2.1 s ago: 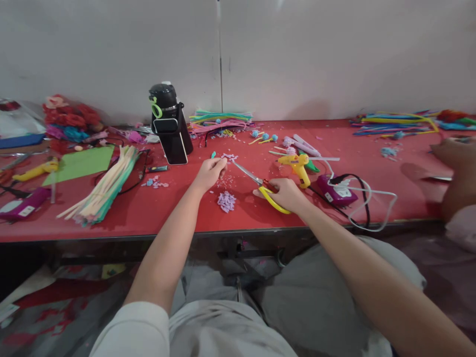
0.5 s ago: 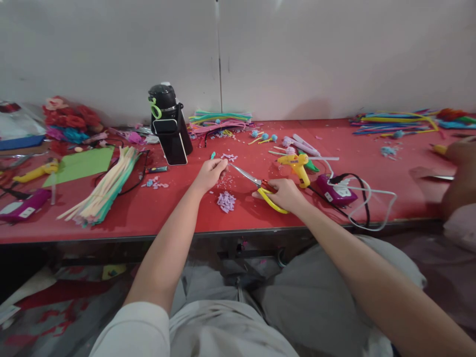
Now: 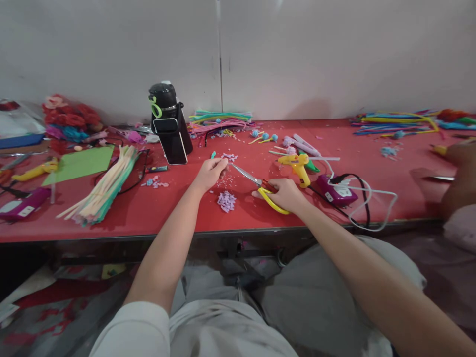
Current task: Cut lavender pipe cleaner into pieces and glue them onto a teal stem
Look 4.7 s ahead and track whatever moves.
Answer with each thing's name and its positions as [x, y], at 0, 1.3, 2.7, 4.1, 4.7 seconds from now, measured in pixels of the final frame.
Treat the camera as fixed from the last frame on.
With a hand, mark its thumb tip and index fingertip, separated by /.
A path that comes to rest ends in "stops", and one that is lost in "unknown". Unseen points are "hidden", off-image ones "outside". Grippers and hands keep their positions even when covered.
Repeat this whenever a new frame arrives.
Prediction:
left hand: [229, 158]/[226, 171] [223, 173]/[214, 184] [222, 156]/[223, 158] [225, 162]/[226, 165] [223, 160]/[224, 168]
right hand: [251, 193]/[276, 195] [253, 190]/[273, 193] [259, 188]/[278, 191] [255, 186]/[275, 188] [248, 185]/[268, 187]

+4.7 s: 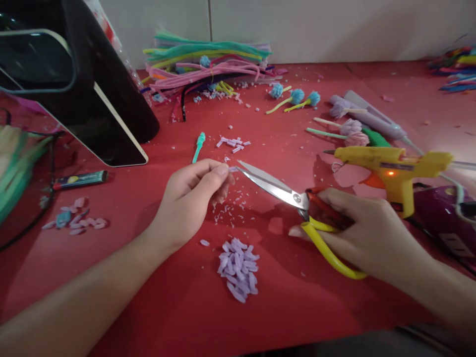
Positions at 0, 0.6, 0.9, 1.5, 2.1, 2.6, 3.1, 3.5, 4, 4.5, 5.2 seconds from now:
left hand: [224, 167]/[229, 186] [227, 168]/[230, 183] [227, 168]/[229, 184] [225, 168]/[227, 183] [226, 169]/[229, 184] [226, 169]/[227, 186] [227, 170]/[228, 186] [227, 170]/[228, 186] [226, 170]/[228, 186] [225, 168]/[226, 188] [227, 167]/[220, 196]
right hand: [289, 227]/[330, 226] [290, 225]/[335, 225] [290, 225]/[340, 224] [292, 229]/[335, 226] [292, 227]/[339, 226] [292, 231]/[338, 228] [292, 232]/[339, 226] [291, 230]/[341, 227] [291, 228]/[340, 227] [291, 229]/[345, 227] [295, 236]/[341, 228]

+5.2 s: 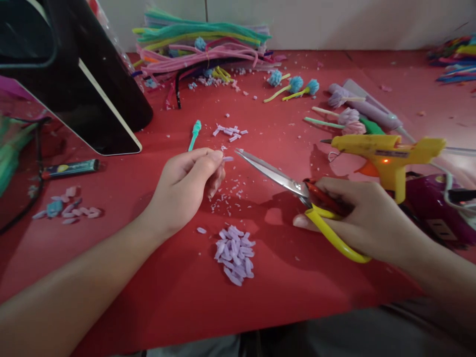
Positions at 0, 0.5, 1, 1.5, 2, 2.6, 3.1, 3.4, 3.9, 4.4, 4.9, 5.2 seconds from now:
small lavender pipe cleaner piece: [228, 159] [229, 160] [228, 158] [229, 160] [229, 160] [228, 159] [228, 170] stops
left hand: [221, 153]/[214, 183] [221, 153]/[215, 184] [221, 154]/[216, 182] [222, 154]/[219, 181] [221, 157]/[221, 179] [223, 162]/[220, 173] [232, 166]/[219, 181] [233, 170]/[220, 183] stops

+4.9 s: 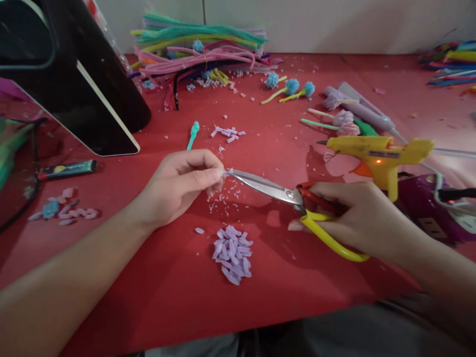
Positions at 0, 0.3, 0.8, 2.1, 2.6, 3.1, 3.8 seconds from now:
left hand: [229, 174]/[220, 185] [228, 173]/[219, 185] [218, 160]/[205, 183] [220, 160]/[212, 186] [220, 160]/[210, 187] stops
right hand: [287, 224]/[329, 217] [286, 220]/[332, 215] [285, 220]/[334, 214] [283, 218]/[334, 214] stops

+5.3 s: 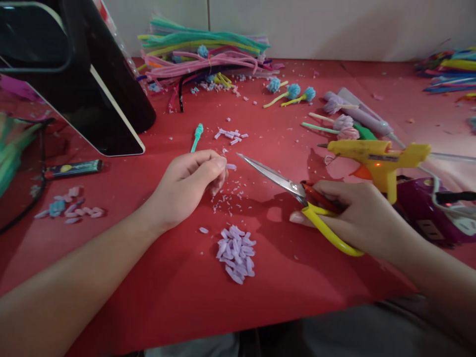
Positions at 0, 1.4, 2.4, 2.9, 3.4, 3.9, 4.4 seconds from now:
yellow and red handled scissors: [302, 194] [301, 199] [299, 197] [302, 192] [307, 188] [329, 182] [326, 185]
small lavender pipe cleaner piece: [231, 167] [228, 167] [229, 167] [237, 200] hidden hidden hidden
left hand: [225, 161]/[217, 183] [224, 159]/[211, 186] [223, 159]/[216, 185] [237, 188]/[213, 209] [243, 221]/[211, 235] [217, 135]/[217, 136] [228, 134]/[221, 140]
right hand: [286, 216]/[332, 214] [286, 222]/[330, 216] [285, 218]/[332, 215] [286, 214]/[329, 211] [287, 209]/[328, 207] [308, 199]/[350, 204] [308, 204]/[349, 206]

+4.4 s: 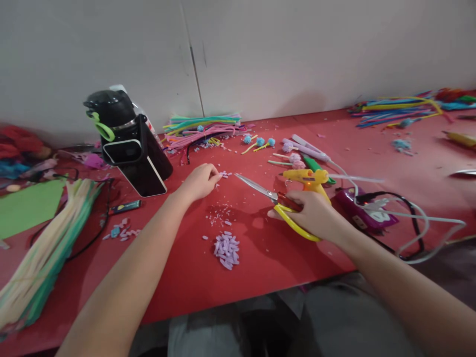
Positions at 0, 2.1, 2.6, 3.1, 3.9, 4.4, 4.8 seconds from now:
yellow and red handled scissors: [277, 200] hidden [257, 235] [266, 206] [265, 202] stops
left hand: [220, 176]/[216, 180] [215, 187]/[213, 191] [212, 187]/[214, 193] [214, 188]/[215, 194] [209, 181]/[210, 194] [210, 179]/[210, 191] [211, 181]/[215, 188]

